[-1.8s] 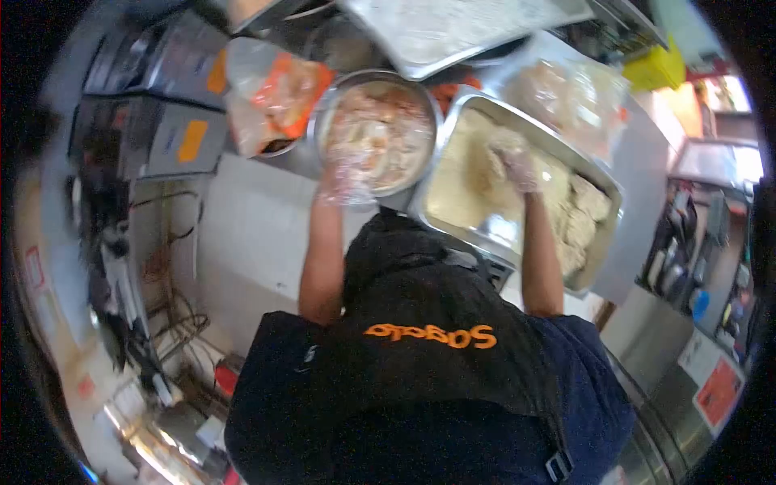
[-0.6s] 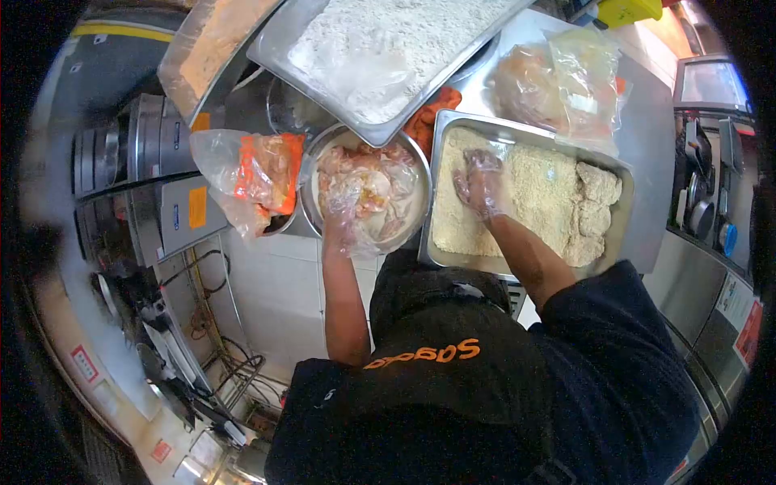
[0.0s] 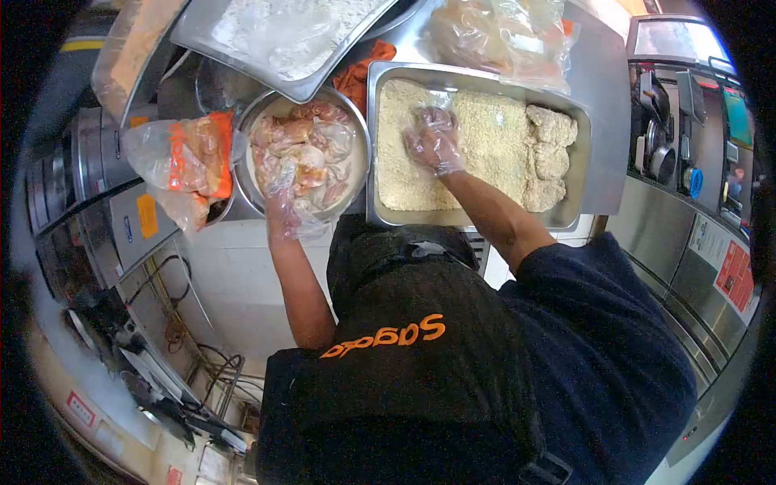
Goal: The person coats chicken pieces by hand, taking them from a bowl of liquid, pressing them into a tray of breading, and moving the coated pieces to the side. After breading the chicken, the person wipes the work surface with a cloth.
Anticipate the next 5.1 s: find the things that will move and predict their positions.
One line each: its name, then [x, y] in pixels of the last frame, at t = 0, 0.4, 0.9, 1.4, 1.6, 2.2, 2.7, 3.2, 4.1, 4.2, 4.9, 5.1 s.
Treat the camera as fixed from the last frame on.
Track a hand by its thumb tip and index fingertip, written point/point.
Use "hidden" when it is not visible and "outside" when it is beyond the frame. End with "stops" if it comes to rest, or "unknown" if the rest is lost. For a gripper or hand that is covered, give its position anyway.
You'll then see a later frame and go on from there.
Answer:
chicken piece: hidden hidden hidden [444, 165] [455, 159] [449, 137] [446, 120] hidden hidden hidden hidden hidden
left hand: [291, 175]/[286, 166] [290, 173]/[284, 163] [287, 180]/[284, 172] [281, 185]/[281, 172] [277, 180]/[280, 165] [280, 164]/[290, 150] unknown
right hand: [409, 133]/[419, 110] [408, 132]/[417, 113] [412, 146]/[424, 122] [435, 163]/[439, 145] [453, 171]/[452, 149] [441, 196]/[438, 175] [437, 124]/[433, 111] [421, 148]/[427, 131] [416, 116]/[424, 111] [422, 106]/[427, 108] [423, 133]/[434, 112] [422, 136]/[434, 114]

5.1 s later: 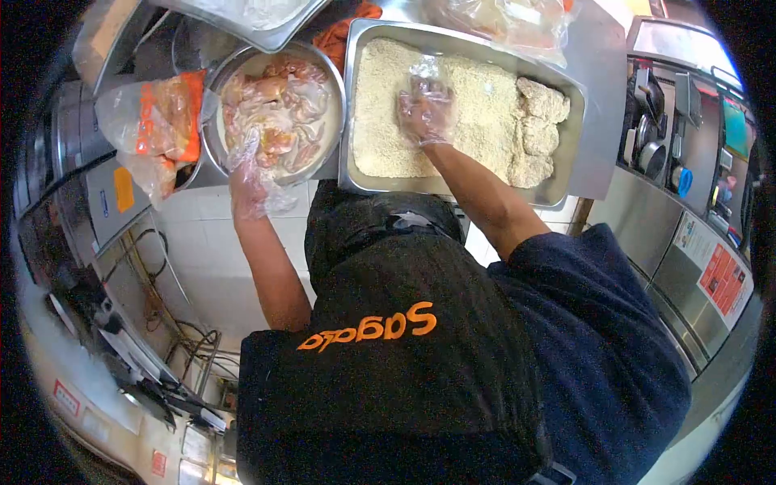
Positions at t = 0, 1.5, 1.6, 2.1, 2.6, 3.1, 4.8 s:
left hand: [250, 133]/[254, 122] [254, 128]/[257, 119] [251, 134]/[253, 123] [254, 149]/[254, 130] [258, 143]/[261, 126] [236, 156]/[245, 139] [236, 132]/[238, 120]
right hand: [402, 99]/[417, 77] [406, 74]/[410, 72] [396, 77]/[410, 70] [420, 135]/[425, 111] [462, 152]/[459, 138] [394, 95]/[378, 93] [434, 92]/[420, 84]

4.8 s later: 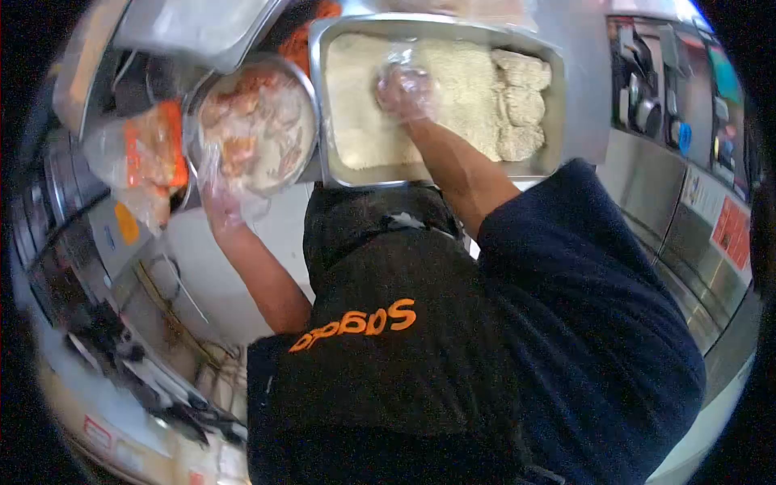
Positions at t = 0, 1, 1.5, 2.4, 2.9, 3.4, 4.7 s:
chicken piece: hidden [406, 133] [453, 100] [522, 105] stops
chicken piece: hidden hidden hidden [225, 151] [214, 165] [310, 97] [397, 94]
left hand: [214, 151]/[216, 139] [237, 172]/[234, 149] [237, 159]/[231, 143] [223, 166]/[220, 145] [201, 174]/[196, 154] [340, 120]/[333, 109] [260, 155]/[248, 153]
right hand: [406, 78]/[392, 72] [416, 133]/[414, 136] [461, 114]/[463, 90] [395, 84]/[398, 67] [378, 104]/[381, 80] [455, 87]/[461, 79] [369, 137]/[372, 142]

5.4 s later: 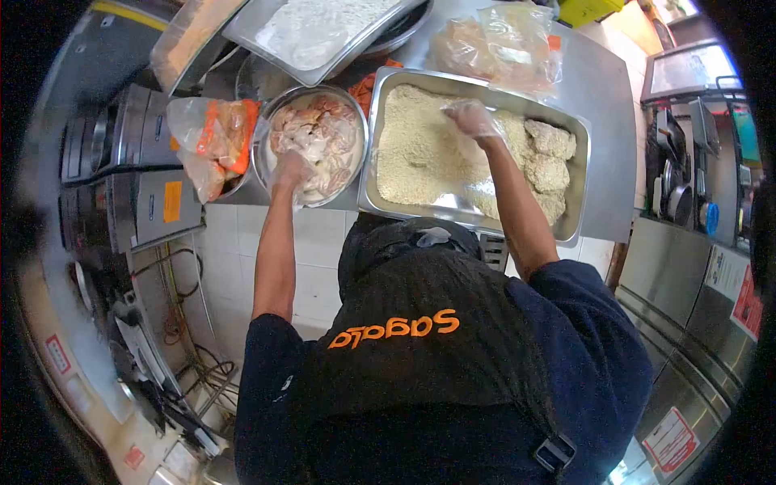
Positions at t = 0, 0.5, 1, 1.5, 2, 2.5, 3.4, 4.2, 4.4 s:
chicken piece: hidden hidden hidden hidden [439, 157] [442, 140] hidden hidden hidden
left hand: [308, 171]/[299, 165] [283, 163]/[282, 152] [287, 147]/[290, 135] [277, 142]/[285, 135] [276, 147]/[280, 137] [278, 142]/[278, 131] [284, 144]/[284, 137] [281, 137]/[280, 126] [277, 152]/[276, 145]
right hand: [444, 114]/[450, 115] [414, 130]/[422, 128] [428, 124]/[437, 120] [413, 147]/[427, 131] [429, 162]/[443, 150] [455, 178]/[462, 168] [428, 116]/[444, 119] [426, 112]/[433, 117] [421, 112]/[428, 117]

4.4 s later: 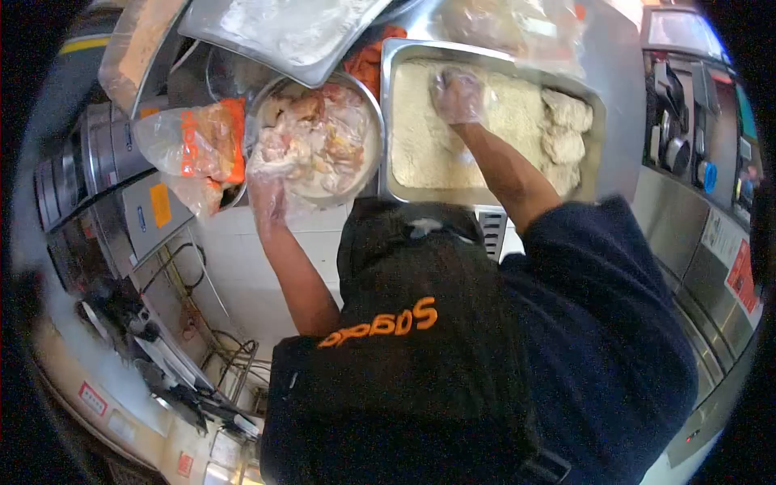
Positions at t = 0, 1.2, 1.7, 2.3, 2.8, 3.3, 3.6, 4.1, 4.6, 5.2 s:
chicken piece: hidden [470, 123] [466, 116] [470, 110] [474, 131] [557, 181] stops
chicken piece: [276, 145] [280, 131] [281, 138] [280, 129] [277, 129] [276, 126] [271, 132] [266, 142] [390, 96] [438, 123]
left hand: [282, 162]/[277, 151] [291, 154]/[282, 138] [272, 154]/[268, 139] [266, 157]/[267, 144] [278, 157]/[279, 144] [282, 149]/[282, 137] [272, 156]/[272, 145] [275, 167]/[275, 154] [448, 155]/[446, 134] [311, 166]/[303, 158]
right hand: [436, 89]/[443, 92] [486, 143]/[483, 126] [412, 144]/[412, 129] [455, 99]/[464, 102] [486, 135]/[486, 128] [567, 182]/[569, 175] [588, 174]/[594, 170] [400, 127]/[409, 100] [502, 126]/[507, 121] [486, 129]/[486, 126]

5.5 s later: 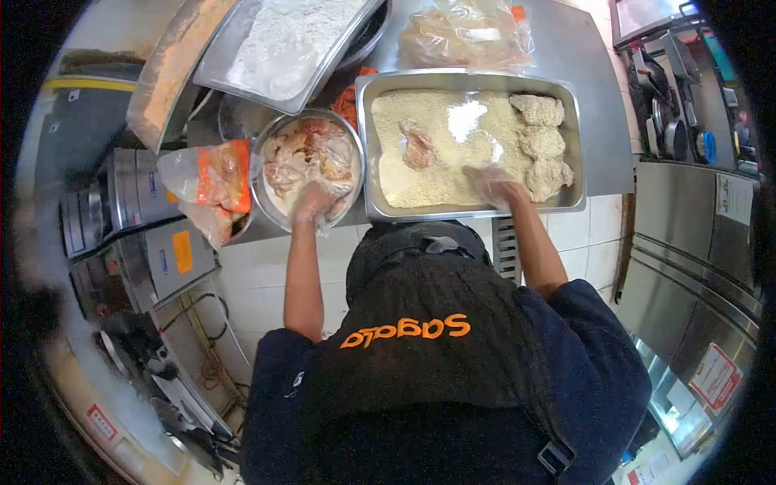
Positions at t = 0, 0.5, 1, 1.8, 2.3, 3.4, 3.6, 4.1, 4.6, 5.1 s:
chicken piece: [417, 145] hidden hidden hidden [413, 148] hidden hidden hidden [439, 152] [516, 125]
left hand: [338, 192]/[331, 184] [325, 185]/[318, 186] [305, 189]/[304, 172] [287, 177]/[290, 168] [285, 188]/[286, 173] [276, 171]/[275, 163] [281, 187]/[283, 178] [279, 184]/[282, 176] [279, 177]/[282, 169] [276, 179]/[278, 171]
right hand: [471, 184]/[473, 172] [406, 98]/[410, 99] [399, 148]/[408, 130] [392, 134]/[405, 112] [416, 158]/[421, 144] [431, 124]/[438, 120] [421, 117]/[437, 109] [425, 124]/[435, 124] [431, 159]/[442, 143] [524, 117]/[522, 117]

